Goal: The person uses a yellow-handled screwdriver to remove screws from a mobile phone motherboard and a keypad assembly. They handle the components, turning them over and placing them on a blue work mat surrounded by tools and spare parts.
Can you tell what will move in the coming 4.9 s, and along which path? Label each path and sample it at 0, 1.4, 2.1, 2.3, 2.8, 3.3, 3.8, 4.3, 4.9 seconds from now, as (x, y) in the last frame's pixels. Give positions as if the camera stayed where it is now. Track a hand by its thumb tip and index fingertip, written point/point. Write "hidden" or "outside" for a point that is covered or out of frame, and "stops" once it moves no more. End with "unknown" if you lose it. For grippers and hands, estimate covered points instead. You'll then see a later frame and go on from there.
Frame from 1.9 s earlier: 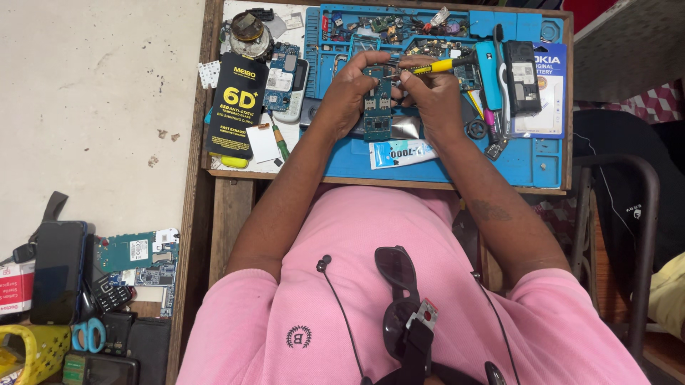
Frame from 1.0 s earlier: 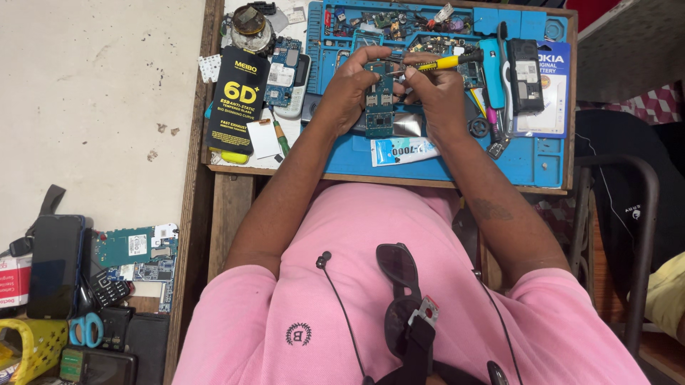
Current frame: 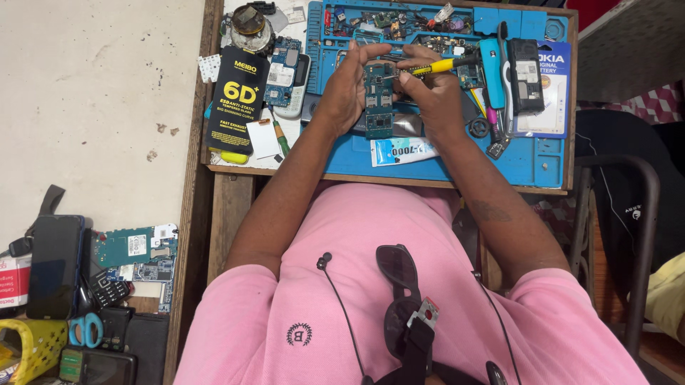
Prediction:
green phone motherboard with keypad: (379, 101) (380, 112) (356, 75) (357, 70) (364, 58) (370, 62) (383, 72) stops
yellow-handled screwdriver: (437, 66) (422, 75) (421, 66) (415, 70) (430, 65) (458, 56) (452, 66) (453, 64) (445, 66)
left hand: (352, 42)/(390, 48) (355, 45)/(393, 43) (314, 34)/(335, 19) (309, 32)/(331, 10) (333, 44)/(375, 25) (346, 41)/(388, 37) (366, 48)/(405, 55) (368, 50)/(403, 66) (371, 53)/(404, 63)
right hand: (403, 77)/(400, 65) (390, 90)/(386, 74) (394, 89)/(386, 84) (389, 95)/(383, 91) (401, 83)/(393, 76) (422, 75)/(415, 59) (432, 66)/(433, 59) (430, 64)/(431, 61) (424, 66)/(423, 63)

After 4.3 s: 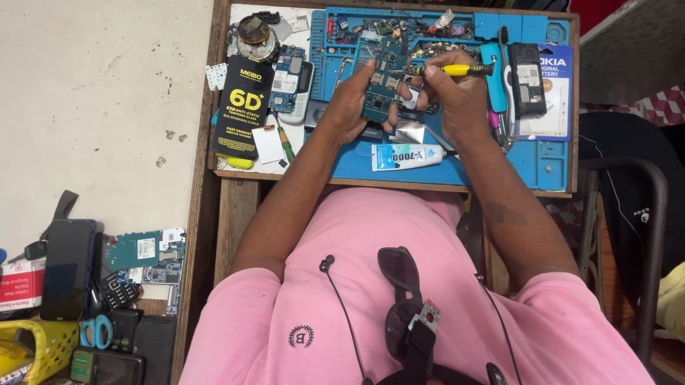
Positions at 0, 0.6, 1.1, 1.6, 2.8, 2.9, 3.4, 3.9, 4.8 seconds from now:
green phone motherboard with keypad: (384, 80) (385, 83) (383, 78) (383, 79) (380, 76) (377, 75) (380, 76) (382, 76) (368, 63)
yellow-handled screwdriver: (452, 70) (444, 72) (450, 67) (449, 64) (458, 80) (449, 86) (430, 100) (427, 100) (454, 84)
left hand: (368, 58)/(403, 73) (371, 60)/(404, 70) (368, 58)/(405, 61) (385, 65)/(393, 57) (377, 86)/(378, 46) (375, 81)/(375, 45) (377, 76)/(378, 43) (379, 78)/(378, 43) (376, 76)/(364, 35)
right hand: (429, 70)/(430, 67) (423, 73)/(423, 69) (428, 66)/(426, 67) (434, 63)/(427, 72) (439, 80)/(436, 74) (430, 86)/(428, 80) (413, 101)/(406, 94) (408, 99)/(403, 94) (434, 76)/(431, 76)

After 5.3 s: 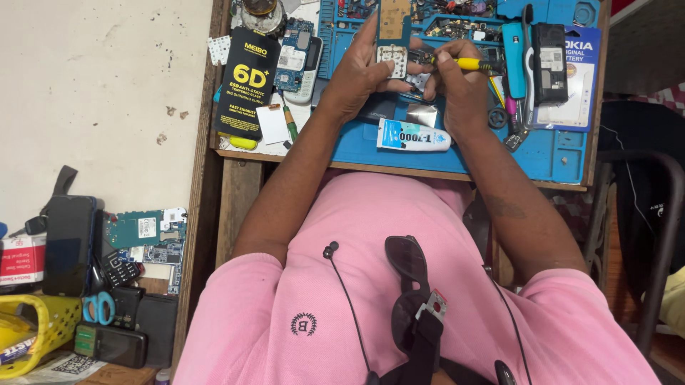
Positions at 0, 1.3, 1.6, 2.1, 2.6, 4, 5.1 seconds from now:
left hand: (394, 64)/(387, 4) (397, 68)/(396, 9) (397, 68)/(395, 10) (398, 68)/(393, 12) (396, 67)/(388, 11) (394, 77)/(397, 15) (397, 74)/(388, 5)

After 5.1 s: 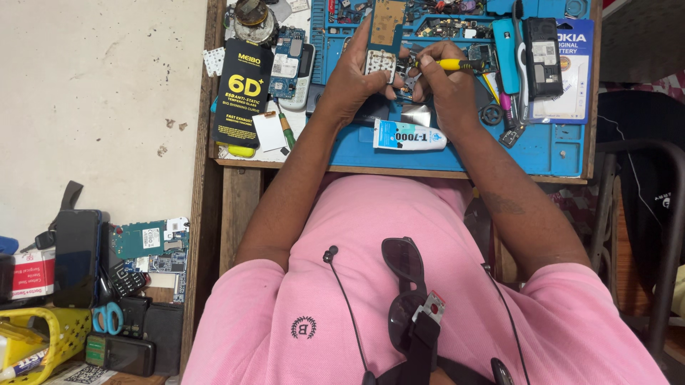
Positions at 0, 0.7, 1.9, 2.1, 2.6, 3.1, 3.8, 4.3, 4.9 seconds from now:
green phone motherboard with keypad: (384, 42) (386, 44) (392, 40) (393, 40) (395, 37) (371, 35) (371, 40) (365, 39) (365, 42)
yellow-handled screwdriver: (446, 64) (446, 65) (449, 62) (448, 61) (451, 60) (450, 60) (445, 67) (451, 74) (417, 133)
T-7000 glue tube: (409, 136) (409, 136) (409, 136) (409, 136) (409, 136) (409, 136) (417, 128) (422, 121) (409, 111)
left hand: (390, 75)/(378, 9) (392, 78)/(379, 10) (386, 83)/(390, 12) (388, 77)/(391, 14) (386, 73)/(397, 14) (378, 44)/(375, 14) (374, 37)/(371, 11) (368, 36)/(368, 20) (365, 39)/(366, 20)
right hand: (426, 60)/(421, 59) (426, 59)/(421, 58) (429, 55)/(424, 56) (428, 55)/(424, 56) (431, 55)/(427, 54) (427, 60)/(426, 54) (422, 62)/(417, 56) (431, 63)/(424, 55) (409, 136)/(413, 105)

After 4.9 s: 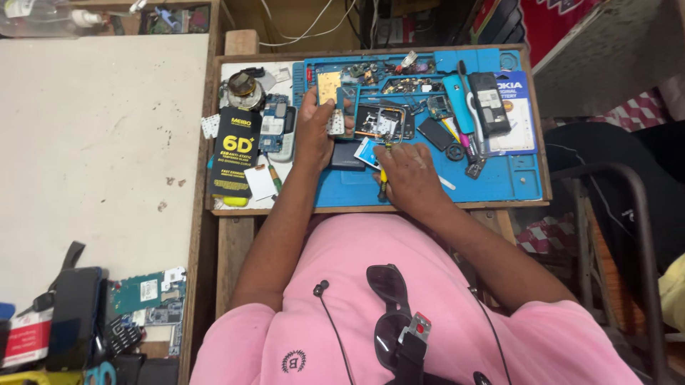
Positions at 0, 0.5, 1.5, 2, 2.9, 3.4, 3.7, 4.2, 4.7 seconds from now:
green phone motherboard with keypad: (331, 103) (332, 102) (333, 116) (325, 122) (308, 122) (311, 123) (307, 124) (322, 123) (307, 117)
yellow-handled screwdriver: (383, 173) (387, 177) (449, 116) (419, 153) (402, 159) (393, 164) (392, 165) (406, 159) (412, 160)
T-7000 glue tube: (374, 155) (376, 158) (422, 130) (411, 117) stops
thin metal blade tool: (444, 181) (444, 181) (444, 181) hidden hidden hidden hidden (384, 148) (379, 147)
left hand: (330, 100)/(330, 86) (332, 100)/(331, 85) (334, 111)/(335, 97) (325, 109)/(330, 114) (295, 111)/(299, 114) (299, 110)/(304, 110) (297, 109)/(301, 109) (313, 112)/(315, 110) (300, 105)/(310, 97)
right hand: (377, 176)/(377, 149) (380, 171)/(374, 156) (437, 117)/(445, 96) (404, 143)/(398, 136) (392, 152)/(389, 142) (393, 153)/(383, 148) (392, 153)/(382, 150) (390, 149)/(387, 143) (393, 149)/(389, 146)

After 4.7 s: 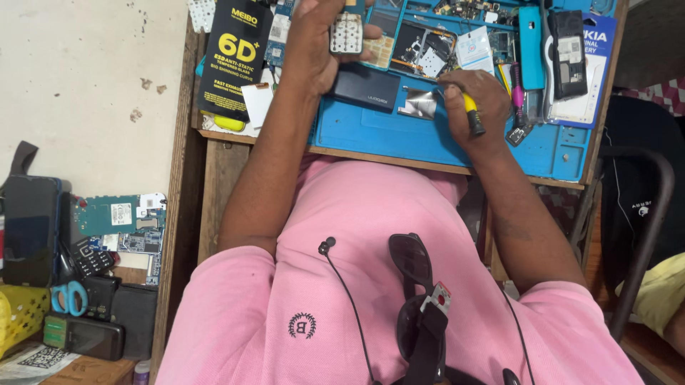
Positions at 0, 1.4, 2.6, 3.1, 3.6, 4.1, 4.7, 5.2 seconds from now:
green phone motherboard with keypad: (348, 15) (421, 55) (427, 66) (423, 73) (421, 69) (416, 45) (410, 40) (406, 39)
yellow-handled screwdriver: (470, 105) (465, 109) (468, 108) (482, 101) (480, 105) (446, 124) (450, 124) (440, 118)
thin metal blade tool: (426, 78) (443, 62) (442, 60) (456, 66) (455, 73) (409, 105) hidden hidden
left hand: outside (424, 71)/(431, 30) (421, 84)/(434, 43) (421, 88)/(434, 46) (417, 83)/(427, 44) (396, 79)/(421, 8) (384, 28)/(415, 10) (364, 17)/(413, 12)
right hand: (452, 86)/(445, 80) (448, 95)/(460, 72) (451, 92)/(459, 73) (466, 84)/(473, 64) (466, 88)/(473, 70) (427, 108)/(426, 94) (433, 108)/(432, 93) (422, 107)/(418, 94)

